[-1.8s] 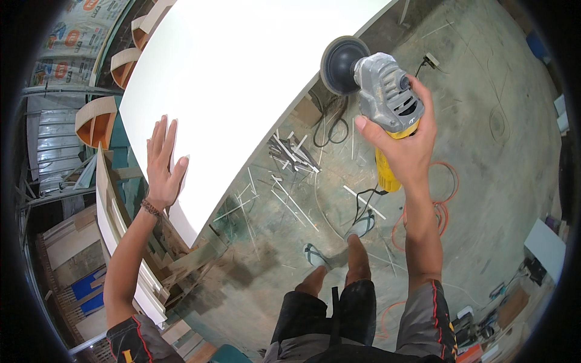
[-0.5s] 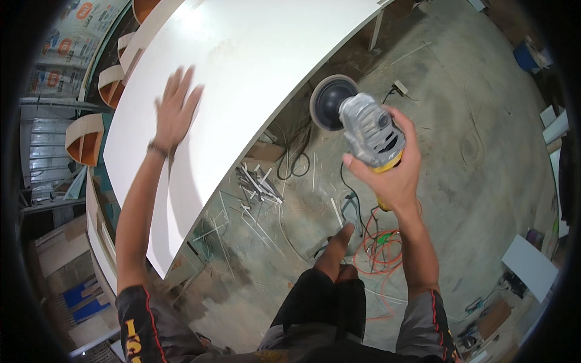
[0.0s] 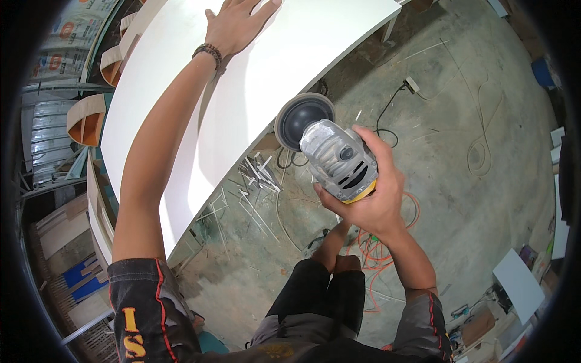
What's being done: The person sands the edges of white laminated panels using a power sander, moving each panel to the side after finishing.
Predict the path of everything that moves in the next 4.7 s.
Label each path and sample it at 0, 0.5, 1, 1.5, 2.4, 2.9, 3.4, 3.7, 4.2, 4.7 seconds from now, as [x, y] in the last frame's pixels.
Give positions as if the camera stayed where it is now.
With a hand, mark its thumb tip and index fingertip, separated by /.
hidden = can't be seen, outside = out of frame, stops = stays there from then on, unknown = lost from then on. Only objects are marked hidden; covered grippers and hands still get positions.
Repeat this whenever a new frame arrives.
yellow and grey power sander: [334, 158] [354, 130] [403, 83] [435, 58] [422, 73] [334, 157] [496, 237] [519, 308] [495, 349] [493, 356]
white laminated panel: [222, 82] [222, 82] [222, 82] [222, 82] [222, 82] [222, 82] [222, 82] [204, 97] [203, 99] [199, 123]
left hand: [275, 4]/outside [275, 6]/outside [273, 11]/outside [270, 14]/outside [270, 15]/outside [253, 15]/[243, 0] [239, 186]/[252, 177] [248, 109]/[273, 117] [272, 141]/[278, 153] [249, 211]/[237, 226]
right hand: [323, 188]/[357, 129] [338, 161]/[376, 102] [384, 107]/[420, 67] [418, 69]/[444, 47] [405, 92]/[435, 57] [330, 187]/[358, 126] [472, 249]/[524, 211] [511, 315]/[542, 288] unknown

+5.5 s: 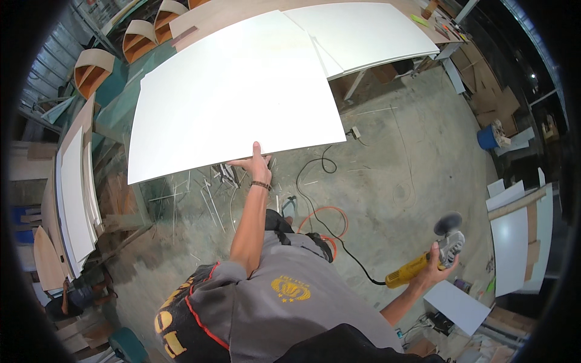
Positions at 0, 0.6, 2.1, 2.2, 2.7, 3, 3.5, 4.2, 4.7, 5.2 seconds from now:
yellow and grey power sander: [436, 255] [437, 253] [429, 244] [410, 244] [272, 230] [252, 229] [243, 228] [244, 227] [244, 226] [253, 221]
white laminated panel: [234, 95] [244, 119] [270, 99] [276, 110] [261, 160] stops
left hand: [258, 144]/[229, 160] [251, 203]/[222, 204] [224, 187]/[226, 188] [230, 185]/[214, 177] [237, 141]/[222, 119] [236, 139]/[222, 116] [230, 136]/[238, 126] [228, 138]/[235, 127] [227, 138]/[237, 128] [225, 141]/[225, 124]
right hand: [437, 246]/[454, 250] [439, 243]/[456, 245] [421, 242]/[445, 234] [399, 244]/[427, 231] [261, 243]/[283, 220] [244, 242]/[262, 220] [237, 241]/[252, 220] [235, 239]/[254, 218] [237, 238]/[255, 218] [242, 232]/[263, 213]

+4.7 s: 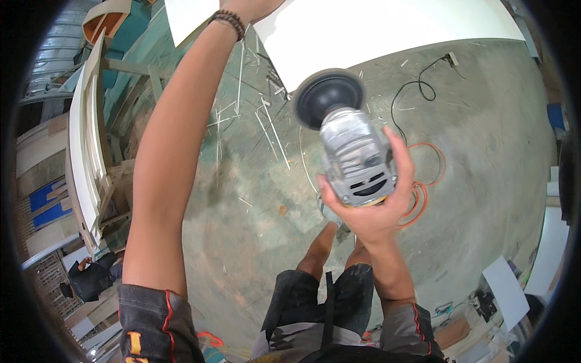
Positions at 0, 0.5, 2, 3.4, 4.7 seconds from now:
yellow and grey power sander: [352, 152] [380, 139] [495, 87] [530, 82] hidden
white laminated panel: [372, 20] [372, 20] [372, 20] [372, 20] outside
left hand: outside outside outside outside [440, 6]/[429, 29]
right hand: [327, 184]/[388, 131] [344, 168]/[412, 117] [480, 97]/[505, 82] [527, 78]/[532, 80] unknown

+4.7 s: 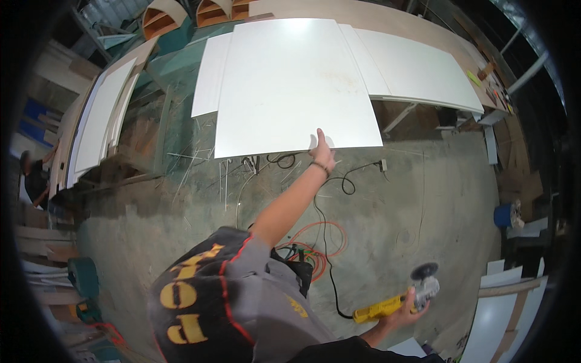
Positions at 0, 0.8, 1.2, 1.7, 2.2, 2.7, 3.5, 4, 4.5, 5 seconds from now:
yellow and grey power sander: [409, 297] [412, 316] [405, 299] [388, 245] [349, 202] [293, 165] [182, 158] [174, 155] stops
white laminated panel: [292, 82] [272, 104] [256, 109] [260, 98] [271, 83] [252, 87] [206, 113] stops
left hand: [319, 132]/[319, 144] [232, 179]/[230, 179] [163, 174]/[162, 177] [163, 129]/[161, 130] [180, 90]/[176, 91] [186, 95]/[174, 90] [200, 102]/[202, 83] stops
right hand: [413, 290]/[428, 295] [422, 312]/[432, 316] [412, 291]/[428, 296] [394, 233]/[415, 248] [343, 186]/[375, 207] [278, 162]/[316, 163] [175, 167]/[188, 151] [168, 164]/[180, 148] stops

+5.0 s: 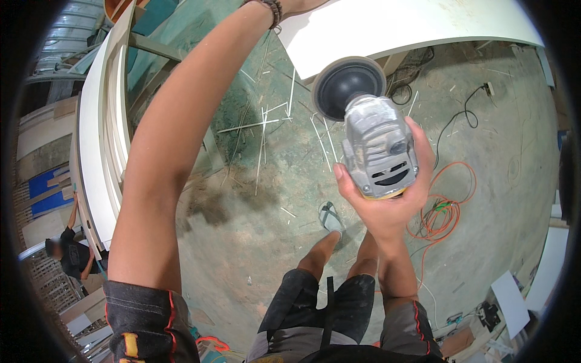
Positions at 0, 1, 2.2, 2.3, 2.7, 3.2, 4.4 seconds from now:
yellow and grey power sander: [376, 143] [365, 142] [490, 95] [496, 91] [517, 85] [534, 82] [535, 81]
right hand: [341, 173]/[407, 122] [338, 171]/[404, 117] [471, 104]/[503, 86] [479, 100]/[508, 83] [507, 88]/[522, 79] [530, 79]/[536, 77] [532, 93]/[540, 76]

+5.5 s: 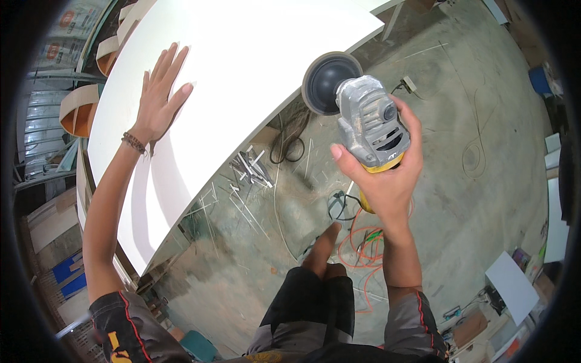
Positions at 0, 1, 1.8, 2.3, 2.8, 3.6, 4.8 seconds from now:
yellow and grey power sander: [368, 122] [427, 90] [501, 254] [501, 317] [512, 314] [507, 326] outside
white laminated panel: [213, 91] [213, 91] [172, 92] [180, 89] [187, 148] [169, 197] [161, 175]
right hand: [338, 149]/[390, 100] [410, 96]/[441, 76] [506, 252]/[522, 235] [509, 316]/[521, 301] [520, 316]/[530, 297] [514, 330]/[529, 307] outside/[485, 351]

